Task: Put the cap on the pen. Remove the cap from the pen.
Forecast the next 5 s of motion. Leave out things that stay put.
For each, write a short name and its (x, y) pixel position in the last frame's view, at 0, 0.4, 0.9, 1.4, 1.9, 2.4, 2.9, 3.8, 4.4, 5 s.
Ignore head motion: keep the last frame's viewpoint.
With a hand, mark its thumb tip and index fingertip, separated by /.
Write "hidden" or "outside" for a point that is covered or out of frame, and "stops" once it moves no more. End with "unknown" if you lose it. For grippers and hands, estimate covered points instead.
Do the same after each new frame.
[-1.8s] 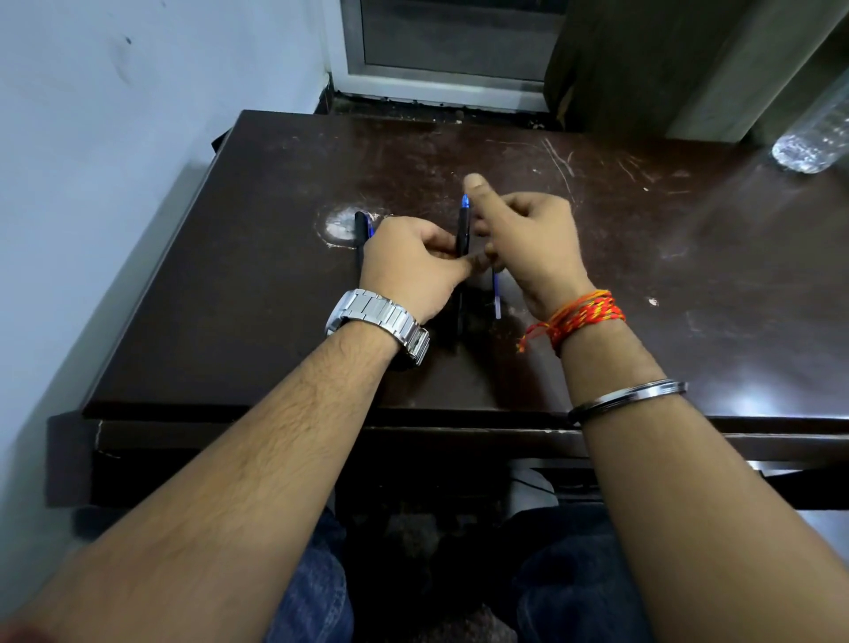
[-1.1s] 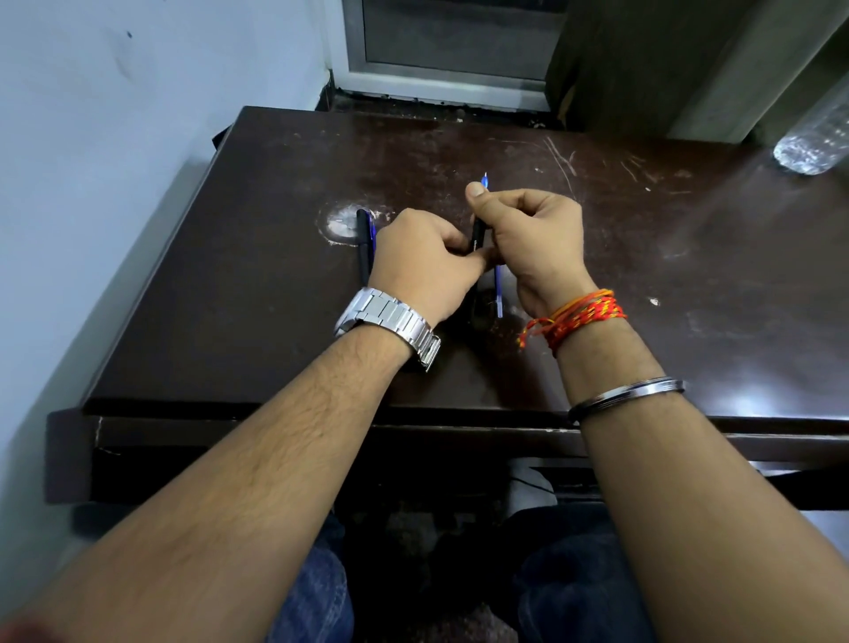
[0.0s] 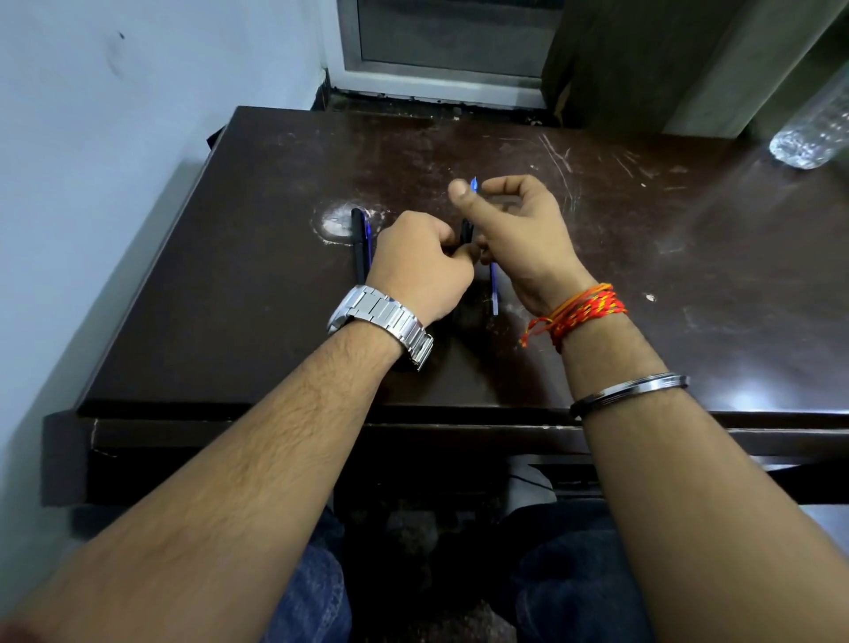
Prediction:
black pen barrel: (464, 247) (464, 246) (463, 248) (466, 252) (469, 261) (458, 281) (459, 281) (451, 282) hidden hidden
black pen grip with blue tip: (472, 199) (472, 198) (472, 198) (475, 197) (553, 158) (525, 240) hidden hidden hidden hidden
blue ink refill: hidden hidden hidden hidden (482, 215) (469, 218) (471, 217) (506, 269) (514, 277) hidden
left hand: (464, 245)/(458, 269) (465, 243)/(460, 266) (463, 246)/(457, 265) (469, 244)/(468, 263) (478, 251)/(463, 269) (470, 249)/(454, 271) (469, 252)/(454, 275) (458, 260)/(442, 285) (385, 268)/(366, 259) (373, 266)/(362, 259)
right hand: (463, 188)/(482, 191) (465, 194)/(489, 191) (450, 201)/(476, 199) (479, 195)/(478, 186) (550, 162)/(546, 165) (536, 233)/(541, 244) (457, 230)/(470, 245) (488, 235)/(509, 244) (498, 212)/(506, 227) (462, 221)/(465, 235)

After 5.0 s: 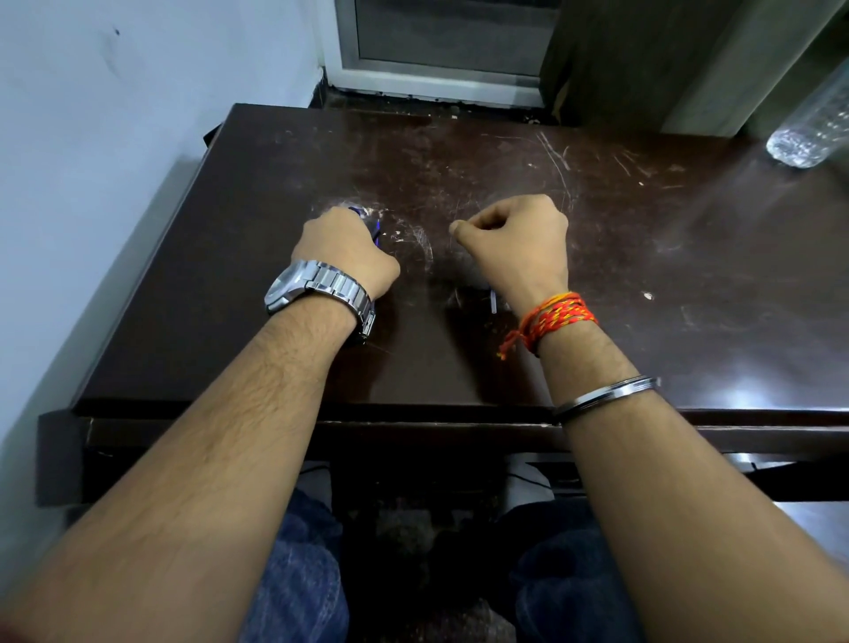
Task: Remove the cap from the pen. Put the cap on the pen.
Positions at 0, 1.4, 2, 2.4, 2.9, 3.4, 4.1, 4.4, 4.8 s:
black pen barrel: hidden (444, 230) (440, 253) (447, 264) (463, 261) (450, 244) (449, 235) (449, 237) (443, 255)
black pen grip with blue tip: hidden hidden hidden (537, 229) (512, 148) (464, 180) (463, 178) (461, 177) (449, 174)
blue ink refill: (377, 235) (472, 164) (450, 180) (458, 192) (483, 207) hidden hidden hidden hidden
left hand: (370, 263)/(359, 257) (457, 231)/(466, 250) (463, 222)/(463, 230) (470, 237)/(459, 235) (481, 259)/(477, 262) (466, 240)/(460, 242) (466, 230)/(458, 236) (466, 233)/(454, 236) (476, 235)/(443, 233)
right hand: (459, 219)/(463, 232) (463, 167)/(456, 190) (540, 220)/(531, 226) (543, 237)/(543, 233) (506, 163)/(499, 154) (468, 193)/(457, 192) (452, 183)/(477, 198) (438, 189)/(455, 185) (445, 189)/(448, 191)

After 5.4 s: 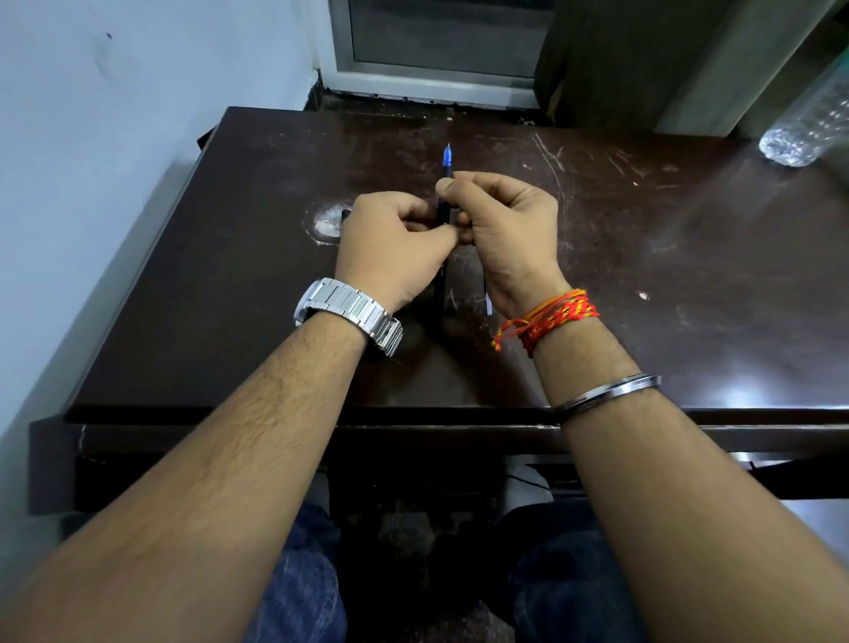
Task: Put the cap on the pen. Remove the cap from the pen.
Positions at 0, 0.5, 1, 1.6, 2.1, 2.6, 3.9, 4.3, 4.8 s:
black pen barrel: (440, 257) (441, 254) (444, 241) (447, 240) (449, 247) (448, 254) (443, 259) (467, 268) (469, 267)
black pen grip with blue tip: (446, 172) (454, 169) (460, 164) (457, 166) (459, 164) (458, 169) (450, 192) (483, 206) (487, 206)
black pen cap with blue clip: hidden hidden hidden hidden hidden hidden (516, 234) (516, 170) (504, 156)
left hand: (463, 228)/(453, 229) (466, 220)/(445, 212) (459, 228)/(451, 212) (463, 231)/(455, 230) (467, 232)/(453, 221) (463, 237)/(457, 234) (461, 250)/(451, 242) (487, 269)/(477, 262) (485, 265)/(488, 268)
right hand: (439, 190)/(446, 189) (444, 187)/(455, 184) (449, 185)/(448, 182) (449, 184)/(451, 179) (448, 180)/(454, 176) (439, 186)/(455, 179) (524, 241)/(524, 250) (509, 184)/(508, 175) (499, 173)/(488, 165)

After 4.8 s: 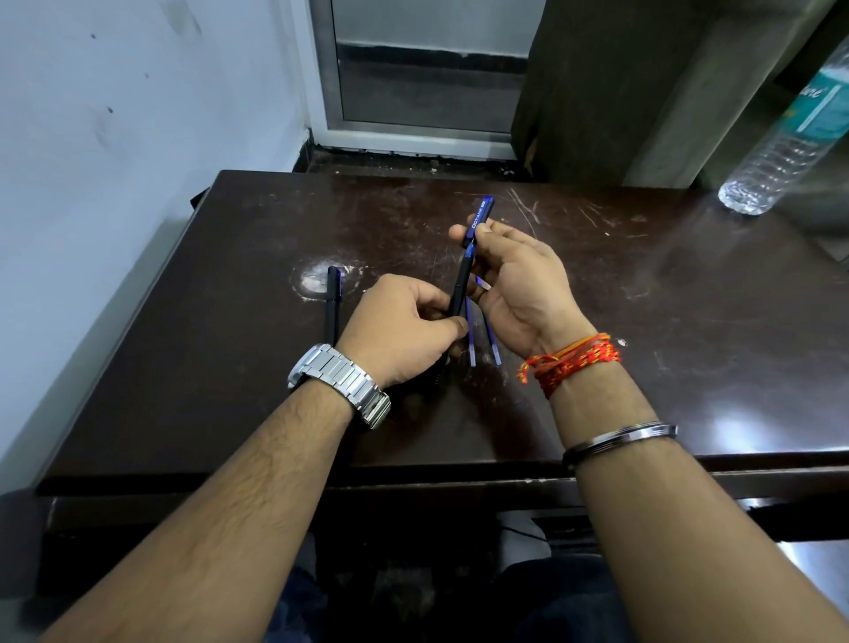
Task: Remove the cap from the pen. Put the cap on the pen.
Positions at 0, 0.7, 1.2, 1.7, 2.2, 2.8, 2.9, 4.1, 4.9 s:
black pen barrel: (451, 321) (445, 316) (439, 318) (426, 316) (430, 319) (428, 324) (426, 324) (357, 333) (357, 324)
black pen cap with blue clip: (479, 219) (484, 215) (444, 238) (442, 236) (441, 239) (434, 244) (433, 244) (358, 286) (360, 284)
blue ink refill: (491, 334) (491, 334) hidden hidden hidden hidden hidden (484, 308) (472, 306)
left hand: (467, 319)/(469, 322) (454, 319)/(460, 319) (440, 278)/(457, 302) (430, 266)/(455, 289) (443, 286)/(446, 291) (439, 288)/(441, 291) (436, 288)/(438, 289) (373, 312)/(333, 312) (354, 308)/(351, 307)
right hand: (476, 232)/(465, 225) (481, 224)/(472, 216) (443, 246)/(445, 200) (440, 249)/(436, 205) (440, 249)/(433, 207) (433, 254)/(428, 214) (431, 257)/(426, 216) (454, 309)/(499, 306) (466, 299)/(467, 299)

